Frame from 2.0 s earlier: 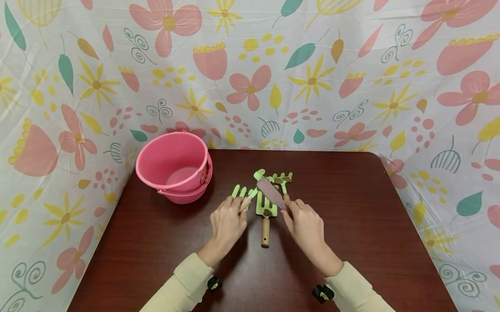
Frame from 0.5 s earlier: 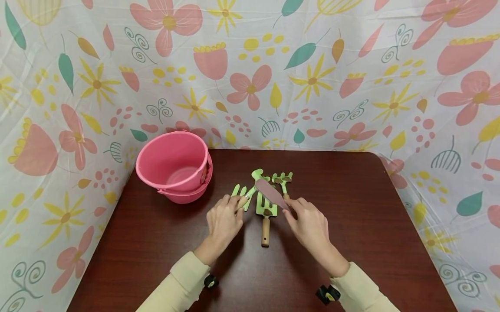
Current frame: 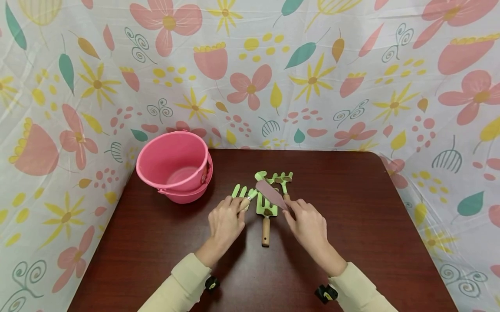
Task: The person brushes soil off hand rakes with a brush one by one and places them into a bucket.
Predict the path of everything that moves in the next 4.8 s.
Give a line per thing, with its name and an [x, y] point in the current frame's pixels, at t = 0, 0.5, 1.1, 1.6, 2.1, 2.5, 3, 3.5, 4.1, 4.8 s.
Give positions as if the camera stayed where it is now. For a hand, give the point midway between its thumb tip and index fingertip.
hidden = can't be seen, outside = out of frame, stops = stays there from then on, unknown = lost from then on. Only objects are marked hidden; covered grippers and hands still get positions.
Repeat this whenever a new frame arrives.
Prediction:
pink cleaning brush: [277, 198] [281, 206] [290, 219] [287, 216] [291, 223] [298, 228] [291, 224] [287, 221] [292, 224] [303, 221]
green hand rake with wooden handle: [250, 198] [251, 198] [253, 208] [256, 212] [257, 216] [257, 216] [257, 216] [258, 217] [257, 215] [252, 211]
left hand: [251, 205] [251, 207] [254, 216] [258, 221] [259, 225] [258, 223] [260, 225] [260, 225] [259, 223] [254, 219]
right hand: [293, 206] [299, 216] [309, 226] [305, 224] [309, 230] [316, 236] [310, 231] [305, 228] [310, 230] [320, 230]

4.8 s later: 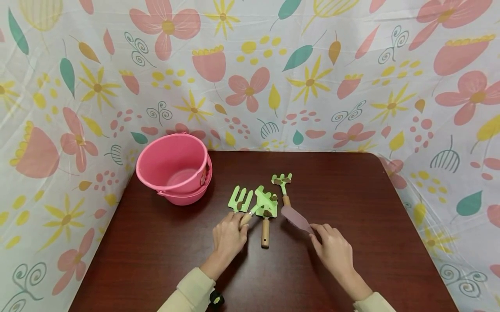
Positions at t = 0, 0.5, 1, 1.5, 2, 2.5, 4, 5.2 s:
pink cleaning brush: [302, 222] [301, 214] [300, 209] [297, 203] [287, 198] [279, 194] [285, 192] [283, 187]
right hand: [319, 230] [318, 224] [317, 218] [313, 212] [304, 206] [295, 200] [302, 198] [299, 194]

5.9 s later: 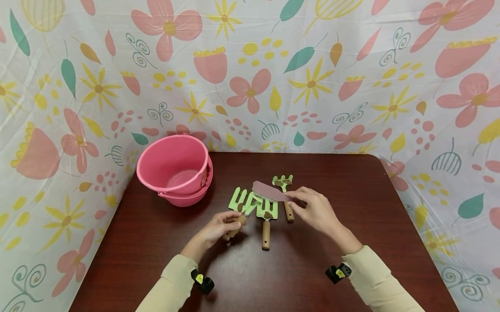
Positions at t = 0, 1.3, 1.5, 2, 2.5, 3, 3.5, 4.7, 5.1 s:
pink cleaning brush: [277, 195] [274, 202] [274, 204] [275, 207] [283, 206] [288, 205] [294, 202] [301, 201] [303, 201]
green hand rake with wooden handle: [244, 215] [235, 217] [234, 218] [233, 218] [230, 216] [228, 213] [225, 209] [214, 190] [202, 176]
left hand: [251, 221] [239, 224] [238, 226] [237, 226] [235, 224] [233, 219] [228, 214] [214, 193] [202, 179]
right hand: [295, 200] [293, 206] [292, 209] [294, 211] [300, 211] [305, 211] [311, 208] [319, 208] [320, 208]

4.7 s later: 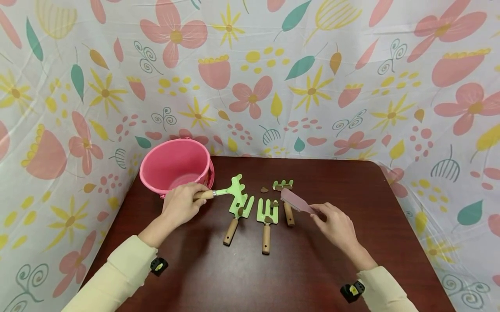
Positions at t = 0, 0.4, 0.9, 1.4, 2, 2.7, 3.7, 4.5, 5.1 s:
green hand rake with wooden handle: [216, 192] [204, 178] [190, 162] [178, 151] [173, 153] [177, 159] [177, 176] [169, 185] [164, 185]
left hand: [215, 196] [204, 182] [187, 165] [175, 154] [171, 153] [179, 157] [178, 173] [176, 180] [171, 171]

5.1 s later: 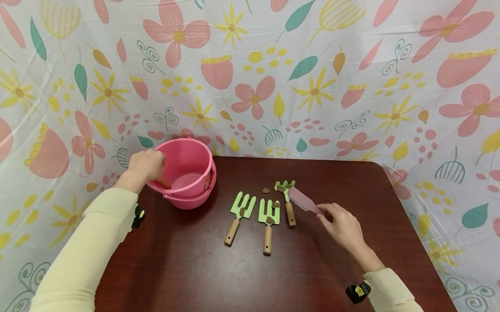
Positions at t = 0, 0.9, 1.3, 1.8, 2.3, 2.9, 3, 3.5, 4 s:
left hand: [173, 171] [202, 161] [219, 165] [238, 177] [245, 188] [247, 200] [247, 202] [245, 211] [242, 223]

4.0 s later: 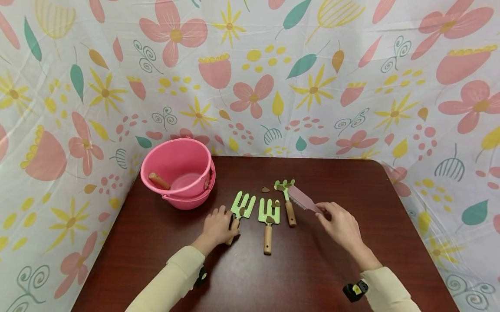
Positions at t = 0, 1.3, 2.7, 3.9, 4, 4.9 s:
pink cleaning brush: [308, 202] [308, 203] [307, 203] [286, 204] [284, 204] [263, 211]
green hand fork with wooden handle: [237, 217] [233, 215] [226, 208] [239, 209] stops
left hand: [242, 223] [235, 222] [225, 214] [235, 214] [236, 213] [241, 214]
right hand: [324, 211] [324, 211] [323, 211] [303, 210] [301, 210] [280, 215]

